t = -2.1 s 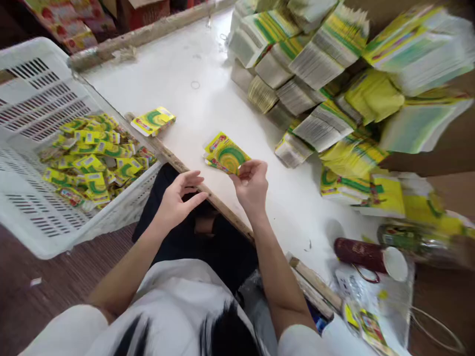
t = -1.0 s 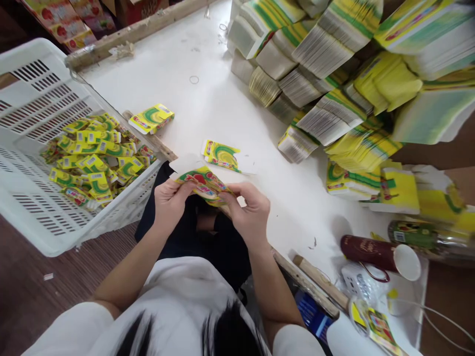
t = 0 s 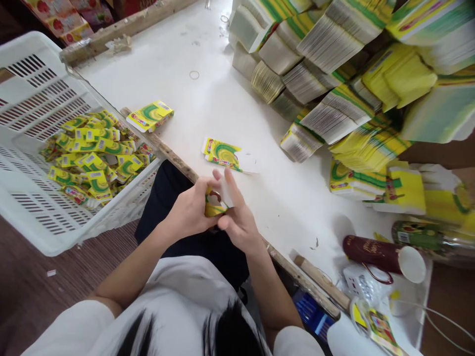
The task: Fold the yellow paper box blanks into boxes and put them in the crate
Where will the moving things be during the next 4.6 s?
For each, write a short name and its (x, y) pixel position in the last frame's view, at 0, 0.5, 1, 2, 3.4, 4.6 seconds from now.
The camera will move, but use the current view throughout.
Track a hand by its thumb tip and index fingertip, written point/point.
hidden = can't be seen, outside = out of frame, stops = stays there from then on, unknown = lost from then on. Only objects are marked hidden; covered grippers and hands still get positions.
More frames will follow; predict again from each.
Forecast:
yellow paper box blank: (224, 154) (224, 154) (224, 154) (166, 188) (217, 209) hidden
right hand: (211, 214)/(218, 170) (217, 211)/(206, 196) (229, 175)/(237, 151) (182, 223)/(187, 208) (215, 209)/(214, 172) (220, 177)/(225, 157)

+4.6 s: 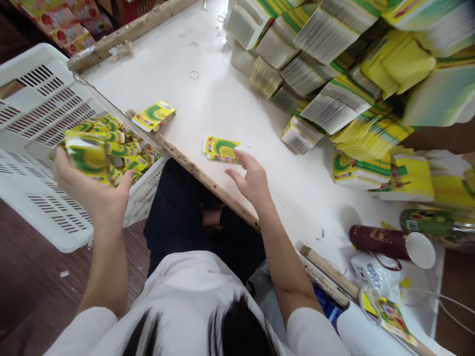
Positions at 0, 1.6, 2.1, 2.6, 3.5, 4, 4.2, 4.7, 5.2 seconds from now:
yellow paper box blank: (223, 149) (222, 154) (227, 154) (239, 144) (201, 208) (186, 180) (184, 181) (207, 184) (211, 176)
right hand: (225, 171)/(229, 152) (232, 165)/(233, 155) (233, 167)/(231, 156) (242, 162)/(259, 154) (203, 198)/(219, 191) (190, 215)/(205, 189) (189, 213)/(199, 191) (217, 195)/(216, 199) (235, 186)/(220, 180)

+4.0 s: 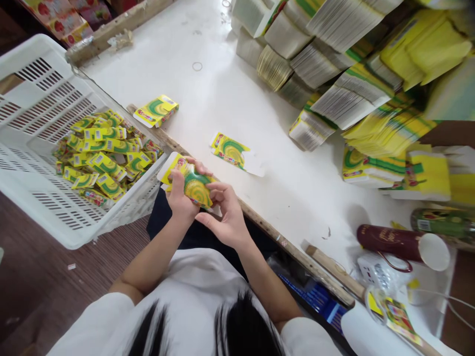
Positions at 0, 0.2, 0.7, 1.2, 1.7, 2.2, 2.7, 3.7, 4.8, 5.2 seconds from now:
yellow paper box blank: (189, 184) (187, 184) (212, 181) (217, 177) (232, 201) (229, 201) (216, 188) hidden hidden hidden
left hand: (174, 167)/(192, 166) (171, 174)/(188, 169) (204, 182)/(205, 178) unknown
right hand: (193, 215)/(207, 188) (192, 213)/(202, 190) (220, 194)/(219, 198) (240, 185)/(223, 179) (228, 191)/(222, 166) (225, 208)/(231, 165) (217, 202)/(217, 173) (238, 168)/(231, 161) (237, 170)/(244, 161) (240, 168)/(246, 165)

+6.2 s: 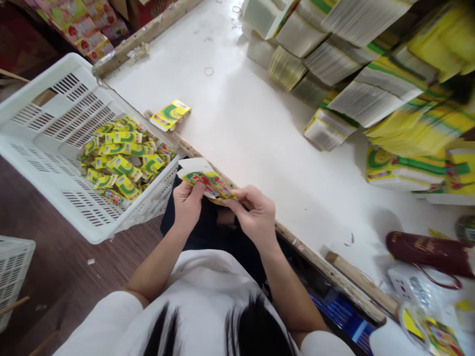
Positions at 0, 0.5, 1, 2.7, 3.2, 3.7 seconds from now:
yellow paper box blank: (206, 182) (224, 201) (230, 209) hidden hidden hidden
left hand: (202, 180)/(205, 176) (232, 220)/(227, 191) (229, 218)/(231, 199) unknown
right hand: (230, 197)/(228, 193) (236, 212)/(244, 194) (230, 211)/(222, 178) (327, 128)/(352, 101) outside outside

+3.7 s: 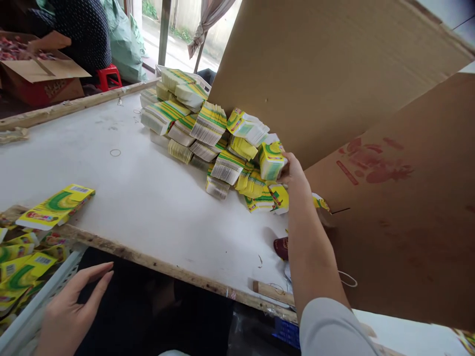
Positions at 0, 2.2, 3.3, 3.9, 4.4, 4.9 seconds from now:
bundle of yellow box blanks: (272, 161) outside (190, 324) (192, 315) (193, 323) outside
thin rubber band: hidden hidden outside outside outside (230, 330)
right hand: (281, 155)/(277, 159) (217, 351)/outside outside outside outside (260, 324)/(252, 331)

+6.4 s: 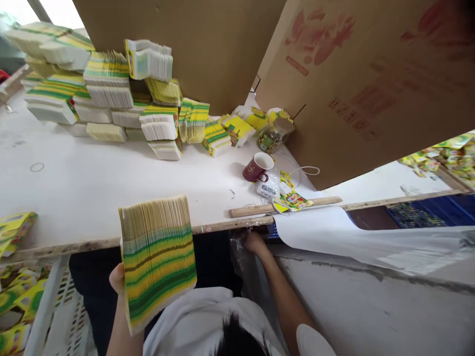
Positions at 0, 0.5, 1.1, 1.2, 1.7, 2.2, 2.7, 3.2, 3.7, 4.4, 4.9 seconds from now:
bundle of yellow box blanks: hidden (158, 245) (161, 195) (161, 198) (158, 197) (151, 199) (158, 196) stops
right hand: (236, 239)/(239, 234) (217, 251)/(212, 252) (201, 226)/(195, 229) (199, 219)/(192, 219) (172, 213)/(158, 176) (169, 212)/(155, 176) (185, 208)/(174, 202) (184, 208)/(177, 209) (169, 207)/(170, 207) (176, 209)/(172, 212) (179, 208)/(174, 203)

